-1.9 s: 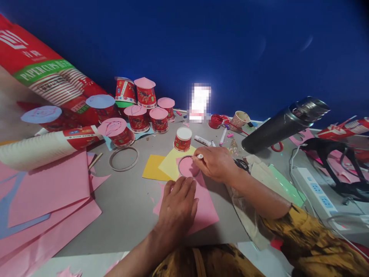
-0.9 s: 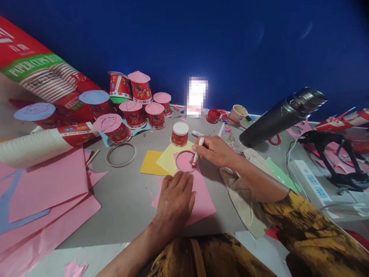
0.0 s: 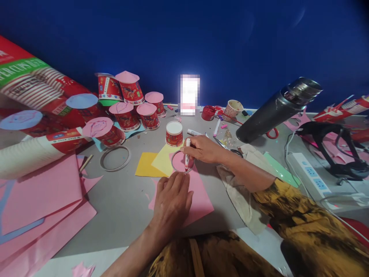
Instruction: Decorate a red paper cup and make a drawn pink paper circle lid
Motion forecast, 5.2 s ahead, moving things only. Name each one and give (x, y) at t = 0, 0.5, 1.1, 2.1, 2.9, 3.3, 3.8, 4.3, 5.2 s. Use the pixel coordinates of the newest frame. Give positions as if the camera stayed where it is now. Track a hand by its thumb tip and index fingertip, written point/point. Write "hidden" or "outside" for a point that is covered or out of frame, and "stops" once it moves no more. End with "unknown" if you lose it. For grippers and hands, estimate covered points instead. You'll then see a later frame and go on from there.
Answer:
pink paper sheet: (197, 195) (197, 195) (197, 195) (197, 195) (197, 195) (189, 192) (182, 191) (177, 188) (191, 188)
metal ring: (182, 162) (182, 162) (182, 162) (141, 165) (125, 167) stops
white and red marker pen: (187, 152) (186, 149) (216, 149) (227, 135) (229, 133) (225, 137) (229, 140) stops
black-handled scissors: (223, 145) (223, 145) (223, 145) (223, 145) (223, 145) (223, 145) (223, 145) (235, 151) (217, 160)
left hand: (187, 188)/(191, 178) (187, 188)/(191, 178) (186, 189)/(190, 181) (148, 167)/(132, 150) (167, 185)/(158, 189) (170, 185)/(159, 188) (159, 187)/(154, 180) (155, 185)/(148, 178) (167, 176)/(164, 171)
right hand: (181, 148)/(189, 157) (178, 146)/(183, 153) (210, 147)/(207, 151) (224, 140)/(219, 135) (230, 137)/(226, 133) (226, 138)/(223, 136) (236, 142)/(233, 143) (234, 157)/(233, 158) (198, 175)/(207, 175)

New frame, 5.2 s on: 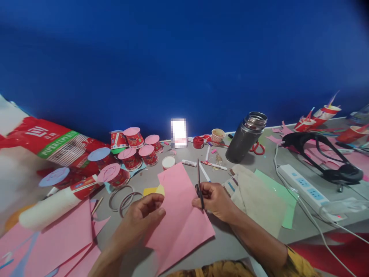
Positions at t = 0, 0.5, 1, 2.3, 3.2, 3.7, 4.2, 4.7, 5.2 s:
pink paper sheet: (180, 215) (176, 213) (179, 226) (178, 224) (178, 226) (176, 225) (176, 225) (168, 227) (161, 222)
black-handled scissors: (199, 187) (203, 200) (202, 209) (200, 207) (201, 209) (202, 210) (201, 209) (202, 210) (201, 206)
left hand: (164, 208)/(162, 203) (172, 190)/(169, 197) (178, 198)/(173, 205) (177, 196)/(175, 201) (176, 199)/(171, 206) (176, 198)/(167, 210) (176, 199)/(170, 207) (173, 196)/(170, 201) (170, 188)/(164, 197)
right hand: (191, 203)/(199, 201) (198, 216)/(200, 214) (195, 224)/(209, 227) (193, 225)/(206, 228) (194, 228)/(206, 229) (195, 228)/(206, 230) (195, 227)/(206, 229) (196, 231)/(207, 230) (196, 227)/(207, 225)

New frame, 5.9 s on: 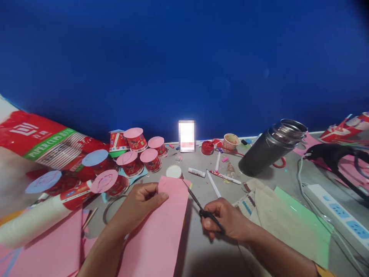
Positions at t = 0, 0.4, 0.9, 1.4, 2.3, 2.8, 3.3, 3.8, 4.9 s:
pink paper sheet: (159, 231) (159, 231) (160, 233) (157, 236) (153, 245) (150, 249) (149, 259) (148, 263) (142, 272)
black-handled scissors: (202, 210) (202, 210) (202, 211) (203, 213) (205, 218) (206, 221) (208, 226) (208, 227) (209, 233)
left hand: (170, 193)/(164, 203) (170, 193)/(165, 204) (171, 194)/(167, 204) (170, 195)/(161, 206) (170, 202)/(157, 214) (168, 206)/(156, 217) (172, 213)/(153, 225) (171, 215)/(147, 225) (170, 224)/(146, 233)
right hand: (199, 225)/(210, 230) (198, 226)/(209, 231) (201, 225)/(206, 232) (201, 227)/(210, 234) (201, 238)/(212, 238) (205, 243)/(213, 241) (211, 248)/(214, 246) (208, 252)/(214, 248) (213, 261)/(220, 254)

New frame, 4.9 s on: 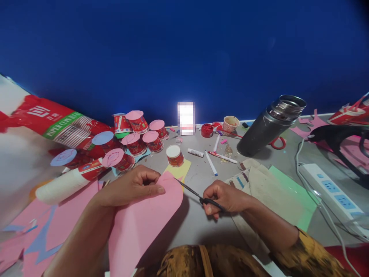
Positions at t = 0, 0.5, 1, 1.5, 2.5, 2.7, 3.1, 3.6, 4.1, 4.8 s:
pink paper sheet: (144, 219) (143, 225) (142, 227) (142, 224) (151, 183) (153, 181) (157, 178) stops
black-handled scissors: (201, 199) (201, 202) (202, 203) (202, 201) (199, 193) (197, 191) (196, 189) stops
left hand: (167, 189)/(147, 195) (168, 196)/(145, 198) (168, 198)/(143, 197) (168, 186)/(156, 190) (156, 185)/(166, 184) unknown
right hand: (202, 216)/(210, 214) (203, 220)/(210, 217) (205, 222)/(212, 218) (201, 218)/(212, 216) (200, 206)/(205, 210) (198, 202)/(201, 210) (199, 196)/(200, 210) (197, 197)/(198, 209) (193, 200)/(198, 207) (193, 199)/(199, 206)

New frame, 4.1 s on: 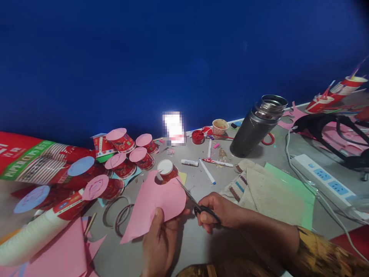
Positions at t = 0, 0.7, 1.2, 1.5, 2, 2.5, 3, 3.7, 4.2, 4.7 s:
pink paper sheet: (153, 204) (153, 205) (152, 204) (152, 203) (150, 203) (150, 204) (149, 204) (143, 208) stops
black-handled scissors: (197, 206) (197, 205) (197, 206) (197, 207) (197, 210) (196, 212) (196, 213) (196, 217) (197, 218) (197, 220)
left hand: (161, 205)/(167, 199) (162, 206)/(168, 200) (160, 206)/(167, 200) (158, 206)/(165, 199) (147, 205)/(151, 193) (141, 207)/(147, 191) (139, 208)/(145, 191) (143, 209)/(146, 201) (150, 216)/(143, 218) unknown
right hand: (194, 224)/(202, 227) (195, 222)/(203, 226) (196, 222)/(203, 228) (195, 223)/(203, 227) (195, 228)/(204, 230) (195, 230)/(205, 233) (195, 232)/(206, 234) (196, 239)/(207, 237) (196, 241)/(208, 238) (198, 245)/(209, 239)

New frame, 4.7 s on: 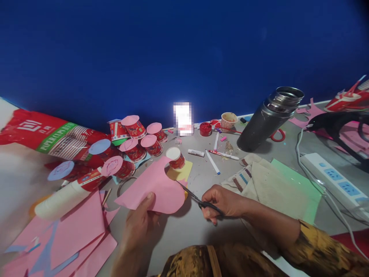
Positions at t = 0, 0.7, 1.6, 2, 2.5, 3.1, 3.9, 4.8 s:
black-handled scissors: (199, 202) (199, 204) (200, 204) (200, 204) (200, 204) (201, 205) (201, 207) (201, 210)
right hand: (200, 221)/(209, 218) (200, 222)/(211, 222) (201, 223)/(210, 221) (200, 222)/(210, 221) (201, 223)/(211, 221) (203, 225)/(212, 222) (203, 226)/(212, 223) (205, 233)/(211, 226)

